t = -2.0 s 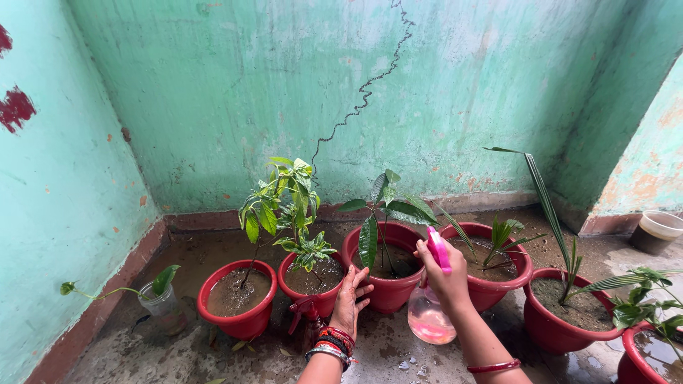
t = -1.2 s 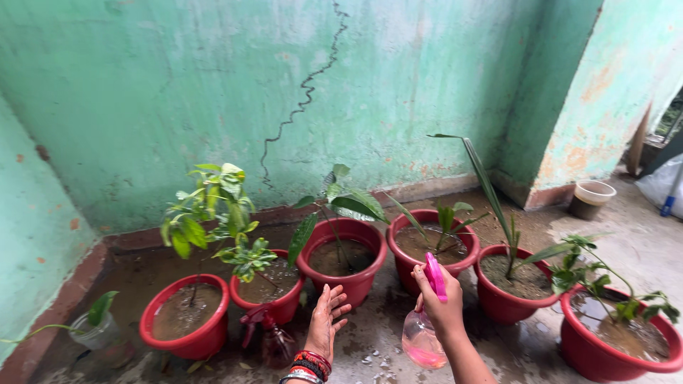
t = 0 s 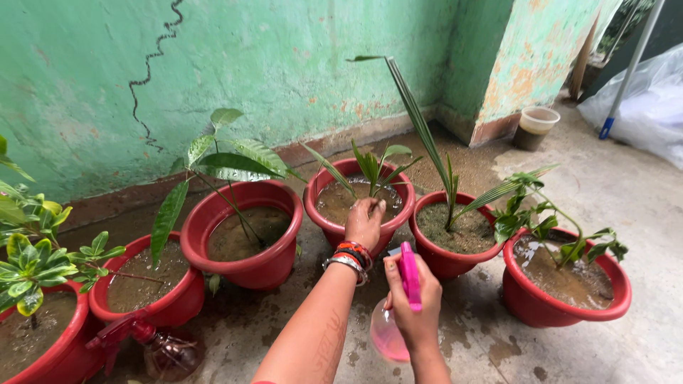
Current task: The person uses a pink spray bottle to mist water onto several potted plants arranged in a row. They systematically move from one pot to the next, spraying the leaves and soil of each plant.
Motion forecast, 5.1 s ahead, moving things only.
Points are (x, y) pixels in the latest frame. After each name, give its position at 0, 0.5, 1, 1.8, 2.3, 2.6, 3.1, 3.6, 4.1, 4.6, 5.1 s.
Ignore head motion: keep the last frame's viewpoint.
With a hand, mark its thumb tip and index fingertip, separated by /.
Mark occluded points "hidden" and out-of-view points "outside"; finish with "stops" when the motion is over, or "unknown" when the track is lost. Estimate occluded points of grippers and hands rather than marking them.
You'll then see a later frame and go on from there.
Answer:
pink spray bottle: (397, 310) (394, 308) (400, 304) (400, 302) (432, 302) (447, 312) (446, 310) (446, 306) (448, 304) (452, 306) (466, 308)
left hand: (383, 203)/(376, 200) (376, 206)/(377, 204) (379, 207)/(378, 204) (390, 218)/(379, 202) stops
right hand: (388, 263)/(388, 266) (383, 260)/(384, 265) (387, 257)/(389, 260) (392, 254)/(393, 254) (436, 253)/(434, 258) (455, 258)/(453, 264) (450, 258)/(449, 263) (451, 258)/(450, 263) (451, 257)/(450, 260) (458, 258)/(459, 264) (474, 260)/(476, 263)

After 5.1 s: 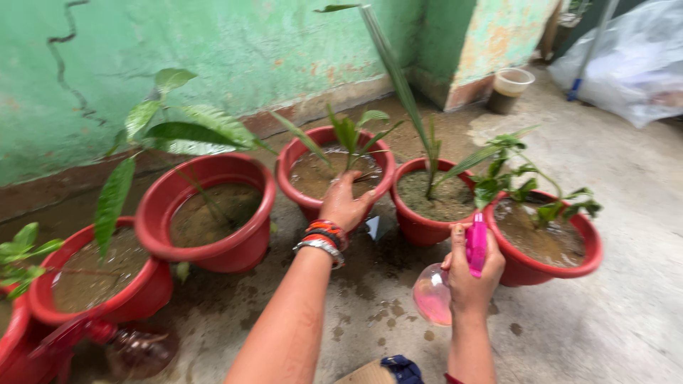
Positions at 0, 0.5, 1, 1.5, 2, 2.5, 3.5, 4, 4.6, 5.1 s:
pink spray bottle: (448, 275) (514, 299) (522, 310) (525, 311) (528, 307) (525, 308) (526, 299) (496, 284) (468, 279) (456, 281)
left hand: (371, 192)/(357, 172) (411, 212)/(406, 176) (492, 285)/(517, 242) (499, 283)/(513, 241) (506, 282)/(513, 241) (501, 280)/(514, 241) (498, 274)/(515, 241) (438, 263)/(447, 214) (421, 260)/(433, 216) (422, 257)/(431, 215)
right hand: (456, 227)/(457, 229) (537, 250)/(535, 253) (535, 257)/(533, 263) (547, 260)/(546, 269) (542, 254)/(544, 258) (538, 258)/(541, 263) (536, 253)/(542, 253) (497, 239)/(497, 239) (464, 233)/(463, 230) (456, 233)/(455, 232)

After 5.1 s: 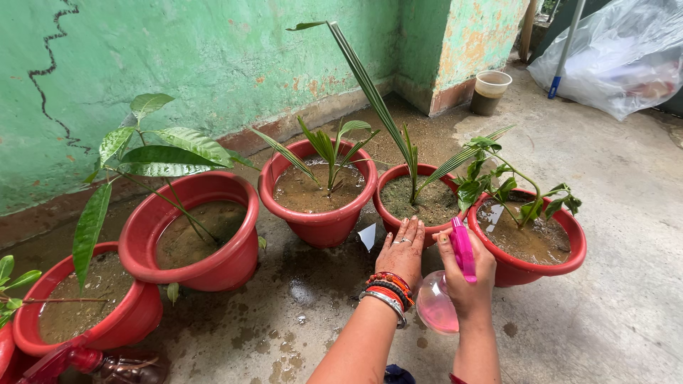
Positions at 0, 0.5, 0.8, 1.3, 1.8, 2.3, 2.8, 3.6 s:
pink spray bottle: (445, 282) (444, 274) (419, 269) (404, 269) (375, 278) (377, 273) (379, 273) (372, 291)
left hand: (415, 261)/(420, 218) (408, 251)/(407, 225) (352, 194)/(317, 174) (324, 172)/(316, 159) (328, 183)/(313, 146) (327, 185)/(325, 153) (327, 185)/(319, 156) (299, 273)/(287, 228)
right hand: (442, 235)/(441, 234) (437, 230)/(440, 224) (410, 226)/(414, 220) (390, 228)/(392, 225) (358, 235)/(364, 238) (363, 233)/(365, 231) (364, 233)/(367, 232) (354, 247)/(357, 239)

